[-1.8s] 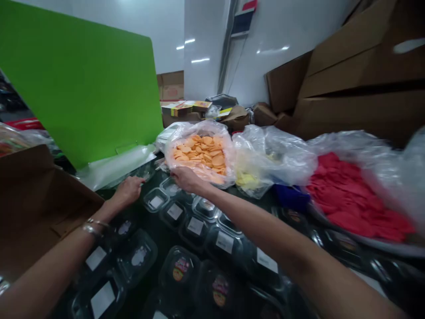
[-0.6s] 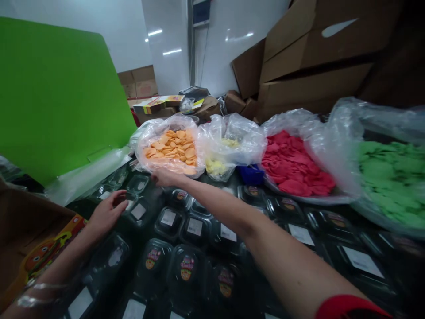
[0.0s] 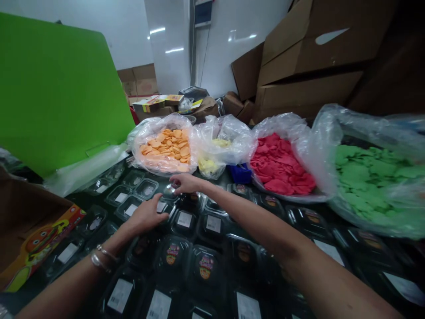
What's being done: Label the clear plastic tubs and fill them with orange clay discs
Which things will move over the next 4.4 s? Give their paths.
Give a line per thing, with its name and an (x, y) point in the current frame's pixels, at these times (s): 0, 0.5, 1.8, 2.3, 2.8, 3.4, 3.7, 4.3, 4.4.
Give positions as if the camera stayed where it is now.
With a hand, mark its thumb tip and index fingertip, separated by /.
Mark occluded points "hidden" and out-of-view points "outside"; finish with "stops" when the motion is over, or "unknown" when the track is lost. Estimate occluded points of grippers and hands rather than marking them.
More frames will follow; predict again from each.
clear plastic clamshell tub: (131, 270) (131, 270) (131, 270) (129, 275) outside (141, 288) (108, 294) (114, 289) (114, 289)
left hand: (166, 215)/(162, 196) (156, 198)/(155, 196) (184, 207)/(180, 199) outside/(124, 280) outside/(86, 306) outside/(141, 296) outside/(89, 302) outside outside/(157, 301)
right hand: (174, 195)/(169, 183) (170, 183)/(167, 180) (195, 188)/(191, 191) (156, 249)/(150, 241) (121, 311)/(104, 272) (122, 260)/(124, 258) (118, 257)/(116, 240) (148, 240)/(145, 234) (170, 252)/(168, 246)

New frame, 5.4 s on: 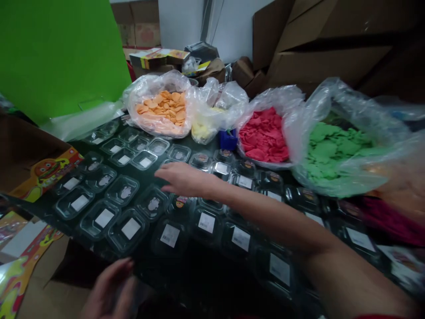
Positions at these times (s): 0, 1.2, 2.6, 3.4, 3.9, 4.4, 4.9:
clear plastic clamshell tub: (199, 166) (199, 166) (199, 166) (202, 152) (202, 166) stops
clear plastic clamshell tub: (222, 163) (222, 163) (222, 163) (222, 163) (222, 163) (224, 162) (229, 156)
clear plastic clamshell tub: (175, 218) (174, 241) (185, 219) (185, 219) (185, 219) hidden hidden
left hand: (129, 272)/(125, 256) (158, 285)/(152, 257) unknown
right hand: (163, 190)/(159, 184) (185, 204)/(181, 194) (223, 175)/(219, 166) (223, 142)/(216, 130) (200, 147)/(200, 147) (245, 150)/(241, 147) (240, 149)/(232, 142)

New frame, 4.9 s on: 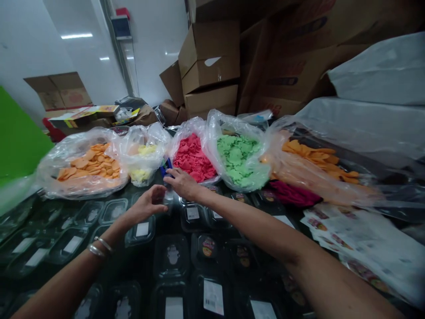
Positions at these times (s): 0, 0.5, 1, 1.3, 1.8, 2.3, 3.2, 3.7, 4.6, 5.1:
clear plastic clamshell tub: (247, 213) (247, 213) (247, 213) (247, 213) (247, 213) (247, 213) (247, 213) (252, 219) (251, 215) (278, 227)
left hand: (169, 207)/(170, 192) (155, 209)/(159, 206) (195, 221)/(199, 203) (201, 213)/(198, 195) (195, 213)/(186, 194) (223, 224)/(225, 208) (217, 215)/(212, 200) (270, 243)/(268, 224) (249, 219)/(244, 209) (291, 234)/(287, 219)
right hand: (173, 185)/(165, 181) (168, 183)/(161, 185) (214, 197)/(208, 197) (210, 196)/(200, 180) (205, 221)/(199, 218) (237, 214)/(233, 207) (220, 226)/(218, 214) (289, 231)/(287, 225) (250, 240)/(250, 230) (305, 242)/(304, 223)

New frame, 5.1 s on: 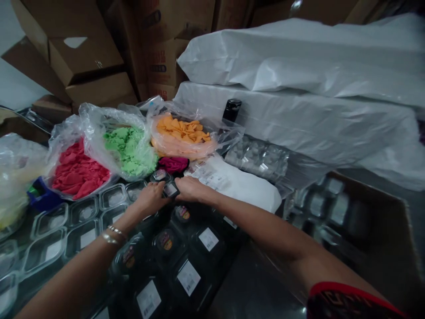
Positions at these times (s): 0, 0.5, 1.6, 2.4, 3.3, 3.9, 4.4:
clear plastic clamshell tub: (166, 183) (166, 183) (160, 192) hidden hidden hidden hidden
clear plastic clamshell tub: (195, 225) (195, 225) (195, 225) (224, 213) stops
left hand: (168, 198)/(166, 188) (164, 187)/(165, 183) (160, 197)/(161, 190) (208, 210)/(212, 197) (206, 187)/(207, 182) (213, 166)/(216, 165) (213, 164)/(216, 164)
right hand: (176, 198)/(176, 184) (170, 190)/(177, 181) (162, 197)/(163, 187) (235, 234)/(233, 209) (215, 184)/(216, 165) (231, 160)/(222, 172) unknown

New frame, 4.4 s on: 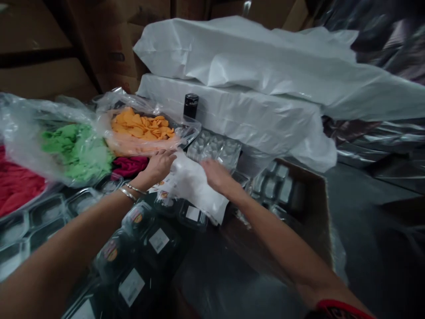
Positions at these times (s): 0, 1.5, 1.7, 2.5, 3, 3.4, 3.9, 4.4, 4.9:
clear plastic clamshell tub: (147, 228) (149, 238) (153, 242) stops
clear plastic clamshell tub: (120, 269) (120, 269) (120, 269) (124, 276) (129, 292) (126, 296) (123, 303) (81, 312) (118, 273)
clear plastic clamshell tub: hidden outside outside outside outside outside outside outside (51, 310)
left hand: (169, 163)/(174, 162) (138, 220)/(146, 220) (143, 219)/(149, 218) (98, 280)/(123, 254) (95, 297)/(116, 257) (94, 273)/(104, 275) (106, 267)/(105, 273) outside/(74, 290) outside

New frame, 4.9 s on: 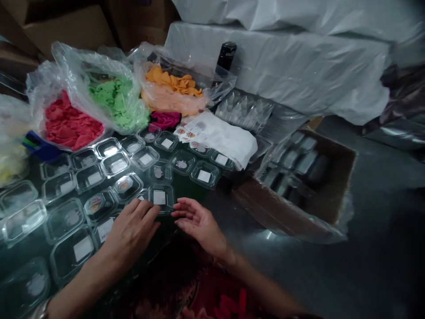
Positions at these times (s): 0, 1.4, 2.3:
left hand: (155, 220)/(159, 214) (143, 216)/(143, 193) (118, 237)/(119, 216)
right hand: (176, 224)/(178, 202) (166, 250)/(164, 243) (140, 226)/(128, 220)

